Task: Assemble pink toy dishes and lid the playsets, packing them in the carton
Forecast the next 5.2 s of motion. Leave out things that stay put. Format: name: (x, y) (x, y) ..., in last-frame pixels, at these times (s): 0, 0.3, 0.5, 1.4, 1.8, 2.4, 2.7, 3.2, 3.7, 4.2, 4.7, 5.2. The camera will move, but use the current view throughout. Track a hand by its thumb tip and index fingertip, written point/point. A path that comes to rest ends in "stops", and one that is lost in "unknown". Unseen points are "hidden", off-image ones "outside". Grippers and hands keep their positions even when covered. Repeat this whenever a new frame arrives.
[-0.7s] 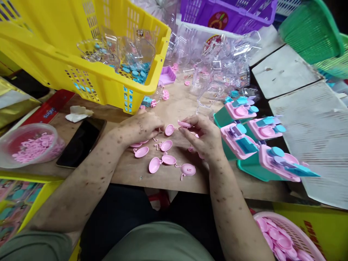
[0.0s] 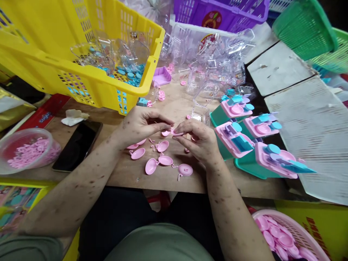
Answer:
pink oval toy dish: (177, 133) (177, 133) (176, 134) (161, 122) stops
pink oval toy dish: hidden hidden hidden (198, 154) (199, 152) (172, 127) (172, 130) (173, 131) (173, 132) (173, 132) (171, 132) (169, 139)
left hand: (174, 127)/(173, 125) (175, 127)/(173, 124) (175, 130)/(173, 127) (156, 121)/(159, 120) (149, 131)/(151, 131) (157, 123)/(158, 122) (165, 126)/(166, 119) (160, 133)/(157, 133) (162, 130)/(159, 130) (162, 131)/(165, 132) (168, 127)/(168, 126) (176, 130)/(167, 130)
right hand: (173, 136)/(175, 138) (174, 137)/(175, 139) (173, 138)/(175, 140) (194, 155)/(189, 148) (199, 156)/(193, 148) (172, 135)/(172, 134) (172, 137)/(172, 137) (171, 137)/(173, 137) (171, 138)/(172, 138) (171, 138)/(172, 138) (172, 136)/(170, 137) (169, 145)/(167, 145)

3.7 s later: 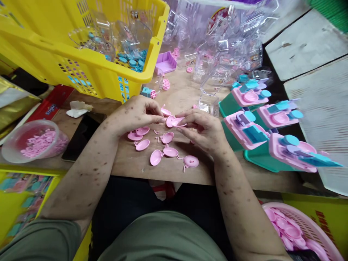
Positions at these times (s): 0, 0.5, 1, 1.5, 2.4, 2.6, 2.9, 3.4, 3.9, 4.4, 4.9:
pink oval toy dish: (179, 123) (178, 123) (176, 123) (174, 130) (176, 125) (176, 124) (179, 123) (179, 123) (179, 124) (177, 126) (174, 107)
left hand: (166, 121)/(164, 121) (167, 121)/(169, 123) (174, 117)/(173, 116) (182, 120)/(172, 120) (177, 108)/(166, 109) (174, 105)/(167, 104) (180, 116)/(176, 111) (183, 117)/(176, 113) (179, 120)/(176, 117) (181, 123)/(173, 120) (175, 109)/(169, 106)
right hand: (176, 128)/(177, 129) (176, 129)/(177, 129) (178, 126)/(175, 127) (174, 135)/(172, 136) (177, 129)/(175, 129) (176, 127)/(173, 127) (177, 127)/(177, 126) (179, 126)/(178, 126) (179, 127)/(177, 128) (179, 129)/(176, 128) (186, 120)/(187, 106)

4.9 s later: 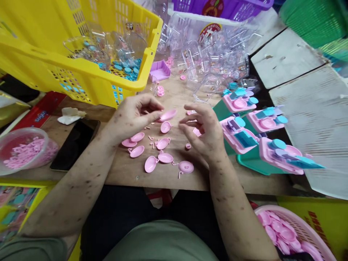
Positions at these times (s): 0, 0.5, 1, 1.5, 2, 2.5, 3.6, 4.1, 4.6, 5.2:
pink oval toy dish: (168, 115) (166, 127) hidden hidden hidden hidden hidden hidden hidden hidden
pink oval toy dish: (186, 167) (187, 169) (193, 159) (184, 144) (183, 140) (181, 143) (181, 145) (188, 141) (184, 145) (208, 154)
left hand: (169, 116)/(163, 114) (167, 131)/(172, 128) (166, 135)/(167, 137) (173, 129)/(179, 127) (175, 129)/(176, 127) (177, 133)/(181, 131) (182, 143)/(176, 141) (184, 138)/(186, 127) (185, 142)/(177, 142) (176, 138)/(172, 135)
right hand: (181, 127)/(181, 114) (187, 167)/(185, 157) (192, 164)/(192, 149) (185, 145)/(190, 142) (176, 145)/(182, 145) (175, 148)/(181, 149) (177, 149)/(181, 150) (181, 145)/(187, 146) (177, 151)/(180, 152) (208, 166)/(207, 150)

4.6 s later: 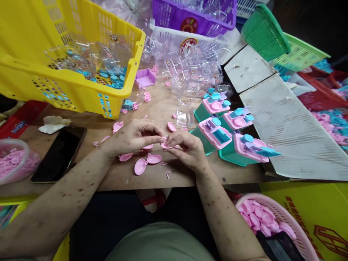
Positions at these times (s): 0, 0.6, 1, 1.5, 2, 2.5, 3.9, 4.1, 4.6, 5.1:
pink oval toy dish: (168, 144) (191, 151) (192, 156) (184, 161) (174, 153) (159, 128) (159, 132) (157, 137) stops
left hand: (169, 142)/(163, 142) (163, 139)/(160, 137) (126, 128)/(128, 127) (130, 131)/(131, 131) (134, 124)/(141, 123) (143, 117)/(145, 114) (148, 125)/(143, 120) (152, 131)/(149, 128) (151, 135)/(153, 132) (151, 135)/(151, 133)
right hand: (163, 150)/(166, 151) (193, 163)/(191, 148) (188, 158)/(185, 152) (185, 164)/(177, 154) (171, 156)/(169, 153) (158, 131)/(159, 132) (157, 137)/(158, 136) (154, 142)/(158, 141) (153, 144)/(156, 142) (151, 142)/(156, 136)

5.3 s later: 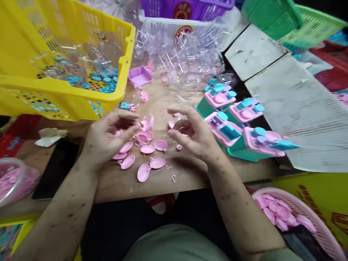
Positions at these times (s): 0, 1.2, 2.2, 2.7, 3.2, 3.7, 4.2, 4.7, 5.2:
pink oval toy dish: hidden (186, 137) (155, 133) (156, 136) (154, 135) (154, 135) (151, 132) (151, 148) (147, 152)
pink oval toy dish: (182, 126) (182, 126) hidden hidden hidden hidden hidden (173, 125) (174, 127)
right hand: (167, 133)/(167, 116) (186, 146)/(184, 146) (154, 137)/(151, 137) (153, 140)/(152, 140) (152, 140)/(151, 140) (152, 139)/(153, 140) (150, 139)/(148, 133) (174, 119)/(171, 120) (172, 130)/(167, 128)

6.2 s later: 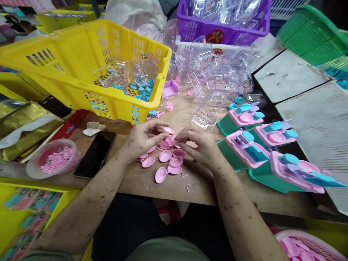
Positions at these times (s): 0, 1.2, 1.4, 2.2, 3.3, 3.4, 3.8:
pink oval toy dish: (175, 139) (175, 143) (175, 142) (194, 125) hidden hidden hidden
left hand: (169, 136)/(171, 129) (171, 141)/(173, 142) (171, 142)/(172, 143) (162, 131)/(160, 121) (142, 146)/(142, 145) (140, 145)/(139, 145) (127, 138)/(127, 140)
right hand: (177, 142)/(174, 143) (177, 146)/(174, 145) (174, 146)/(173, 144) (192, 135)/(189, 133) (181, 143)/(173, 140) (181, 141)/(175, 136) (183, 136)/(183, 129)

